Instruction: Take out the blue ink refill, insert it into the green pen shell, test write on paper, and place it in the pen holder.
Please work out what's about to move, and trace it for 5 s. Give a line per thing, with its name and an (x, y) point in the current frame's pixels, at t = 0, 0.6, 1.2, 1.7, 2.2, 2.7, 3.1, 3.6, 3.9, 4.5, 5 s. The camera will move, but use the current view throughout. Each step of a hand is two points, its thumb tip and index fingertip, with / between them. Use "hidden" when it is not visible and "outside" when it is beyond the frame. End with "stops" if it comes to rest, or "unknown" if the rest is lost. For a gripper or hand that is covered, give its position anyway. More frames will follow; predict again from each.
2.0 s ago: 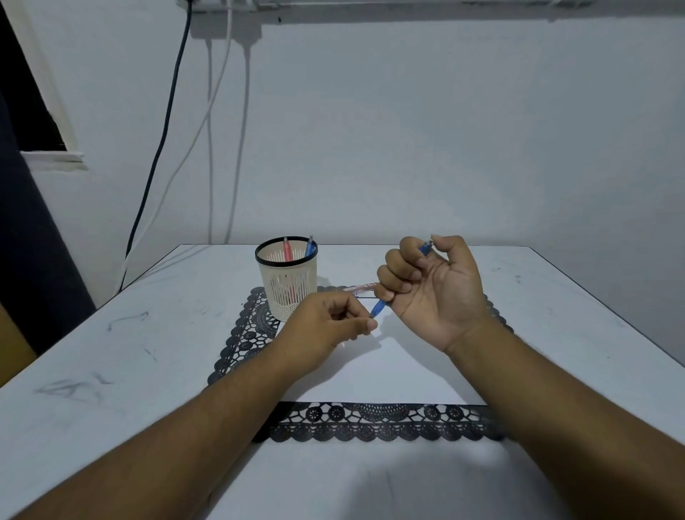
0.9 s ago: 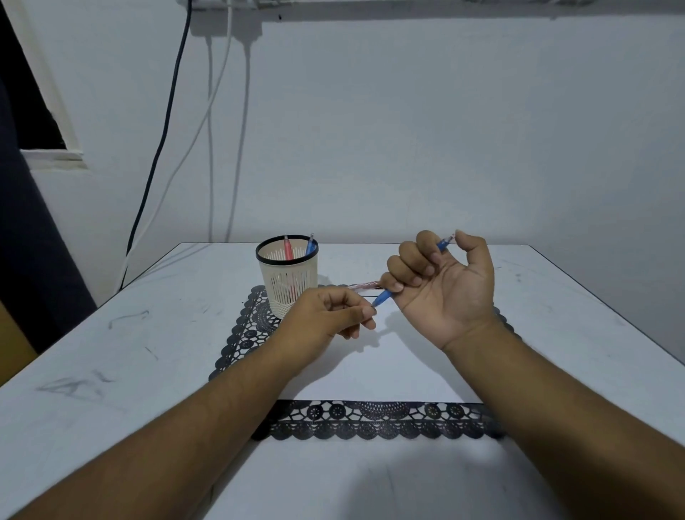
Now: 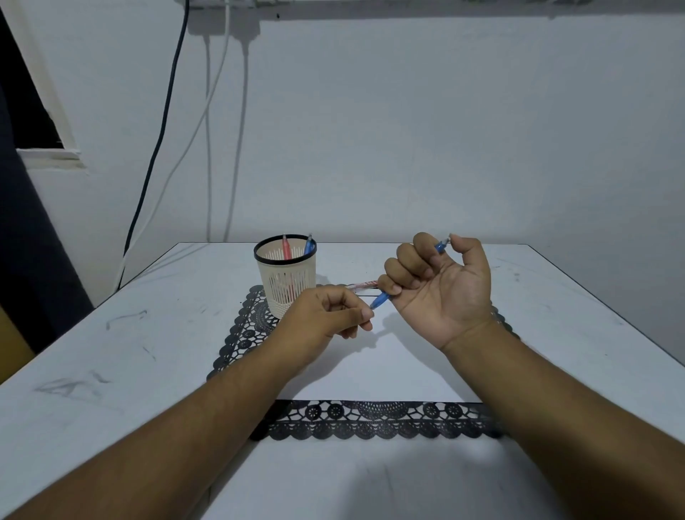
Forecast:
right hand: (442, 241)/(438, 267) (444, 238)/(438, 266) (442, 238)/(437, 266) (441, 237)/(438, 265) (439, 238)/(437, 265) (444, 236)/(440, 263) (442, 236)/(439, 264) (442, 237)/(440, 263) (445, 232)/(438, 262) (447, 228)/(441, 256) (453, 237)/(447, 260)

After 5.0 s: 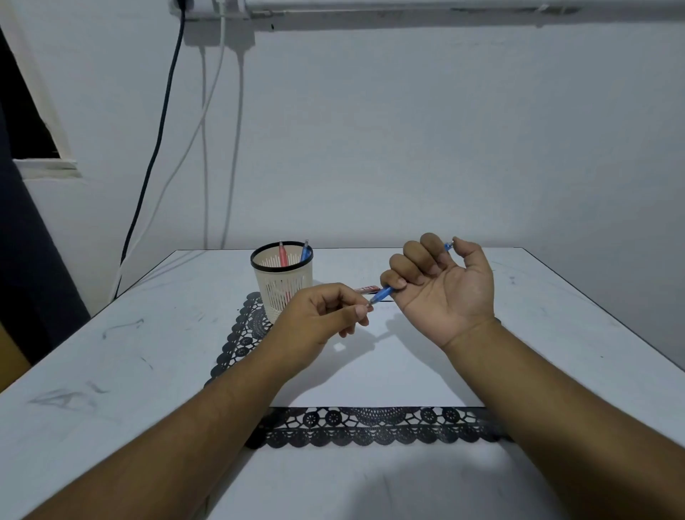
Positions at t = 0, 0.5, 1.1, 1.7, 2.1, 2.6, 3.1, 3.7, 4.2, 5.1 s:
blue mechanical pen: (412, 273) (408, 270) (449, 278) (399, 285) (399, 285) (399, 286) (399, 285) (404, 284) (405, 286) (413, 284)
left hand: (361, 310)/(368, 310) (358, 307)/(365, 309) (329, 300)/(339, 303) (354, 350)/(342, 319) (356, 351)/(343, 313) stops
right hand: (446, 242)/(442, 265) (422, 234)/(427, 256) (425, 274)/(415, 277) (377, 310)/(379, 307) (377, 309)/(380, 308) (378, 308)/(382, 309) (376, 308)/(380, 308) (381, 306)/(387, 305) (383, 307)/(388, 306) (390, 303)/(396, 305)

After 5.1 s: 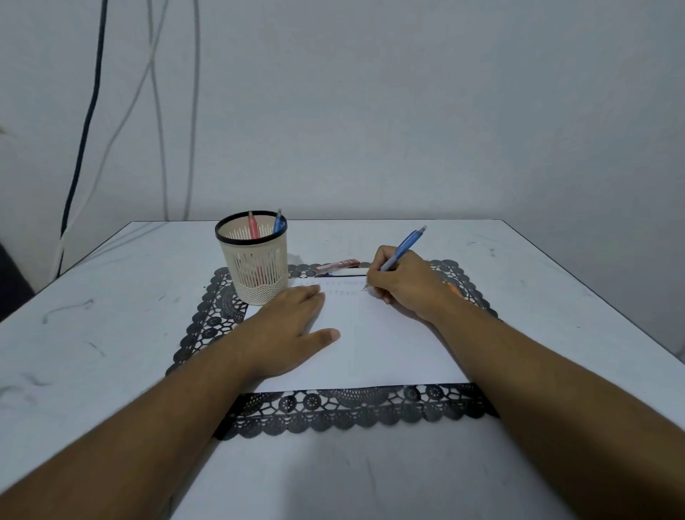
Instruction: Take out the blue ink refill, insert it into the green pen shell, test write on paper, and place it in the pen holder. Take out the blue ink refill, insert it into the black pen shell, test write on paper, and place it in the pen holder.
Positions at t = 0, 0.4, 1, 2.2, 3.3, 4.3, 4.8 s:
blue mechanical pen: (395, 257) (390, 259) (389, 259) (398, 227) (262, 225) (255, 236) (255, 236)
left hand: (334, 329)/(322, 288) (334, 330)/(322, 289) (333, 329)/(322, 289) (242, 235)/(210, 194) (268, 277)/(232, 224) (328, 311)/(308, 324) (328, 312)/(307, 326)
right hand: (370, 278)/(377, 279) (367, 282)/(373, 281) (365, 281)/(371, 281) (381, 238)/(388, 219) (254, 208)/(245, 193) (343, 319)/(363, 328) (431, 293)/(448, 292)

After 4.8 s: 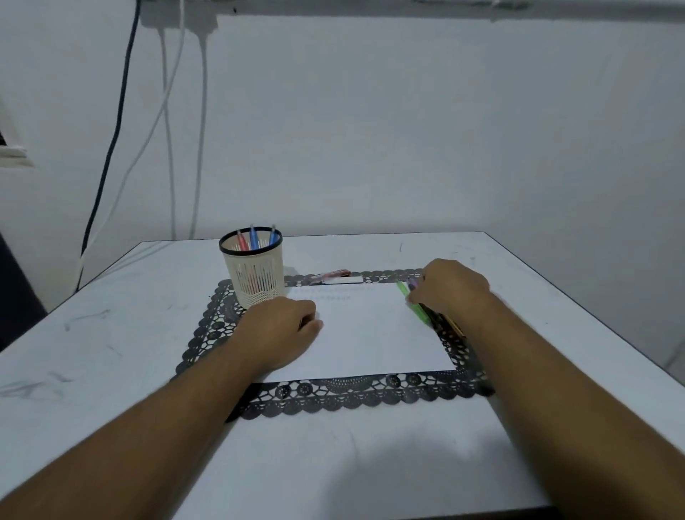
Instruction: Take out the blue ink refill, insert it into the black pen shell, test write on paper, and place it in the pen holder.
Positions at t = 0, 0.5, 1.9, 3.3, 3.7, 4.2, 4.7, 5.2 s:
green mechanical pen: (415, 305) (365, 306) (300, 304) (304, 313) (305, 313) (311, 327) stops
small grey pen cap: hidden hidden hidden (367, 337) (365, 337) (339, 313) (343, 323) (343, 323)
tiny grey pen end plug: hidden hidden (331, 298) (334, 307) (335, 309) (342, 325) (349, 326) (349, 324)
left hand: (319, 314)/(301, 327) (328, 315)/(323, 305) (298, 303)/(300, 301) (300, 309)/(304, 309) (300, 312)/(305, 312) (307, 323)/(313, 323) (314, 325)/(319, 322) (314, 323)/(319, 320)
right hand: (413, 296)/(427, 294) (367, 305)/(381, 309) (351, 305)/(348, 305) (369, 315)/(363, 317) (364, 336)/(366, 334) (345, 306)/(343, 310) (356, 328)/(357, 326) (350, 324)/(353, 325)

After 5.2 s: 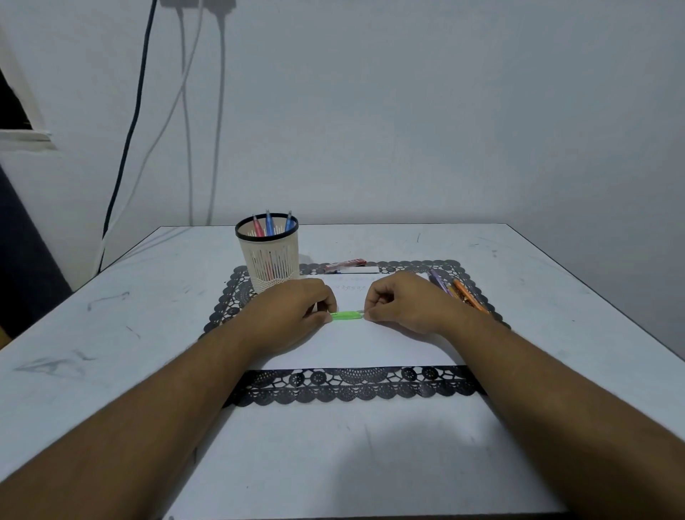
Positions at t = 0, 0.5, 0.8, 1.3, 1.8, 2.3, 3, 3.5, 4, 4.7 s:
red and clear refill case: (346, 265) (346, 265) (346, 265) (346, 265) (346, 265) (337, 249) (347, 263) (330, 261) (336, 258) (331, 263)
left hand: (329, 312)/(334, 308) (331, 316)/(336, 314) (336, 318)/(341, 315) (340, 318)/(345, 313) (341, 320)/(342, 308) (337, 306)/(337, 299) (341, 281)/(343, 270) (337, 260)/(335, 255) (339, 280)/(337, 272) (333, 273)/(337, 262)
right hand: (366, 314)/(369, 315) (371, 312)/(373, 313) (369, 312)/(370, 313) (387, 270)/(384, 274) (353, 259)/(341, 251) (340, 260)/(332, 249) (356, 247)/(353, 252) (347, 277)/(348, 275) (359, 251)/(355, 241) (360, 246)/(353, 253)

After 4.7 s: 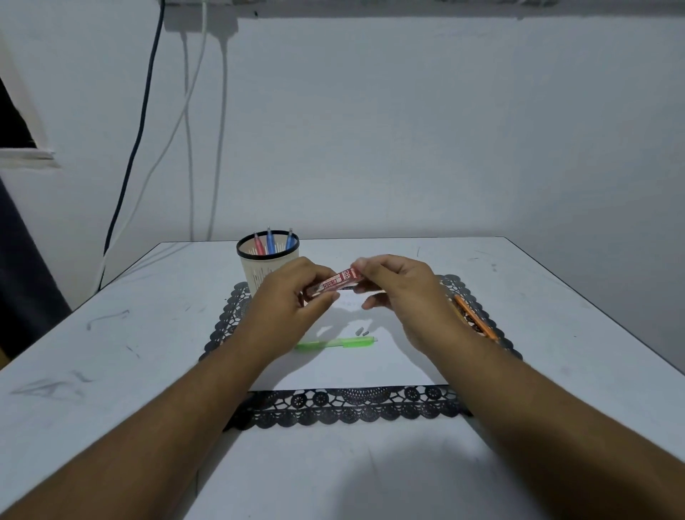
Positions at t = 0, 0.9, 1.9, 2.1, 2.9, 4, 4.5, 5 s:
left hand: (334, 292)/(338, 280) (328, 275)/(329, 262) (323, 277)/(326, 261) (324, 279)/(325, 265) (331, 304)/(336, 288) (337, 309)/(341, 296) stops
right hand: (361, 264)/(354, 271) (345, 283)/(338, 289) (347, 280)/(334, 285) (347, 281)/(341, 286) (356, 274)/(358, 271) (369, 262)/(373, 262) stops

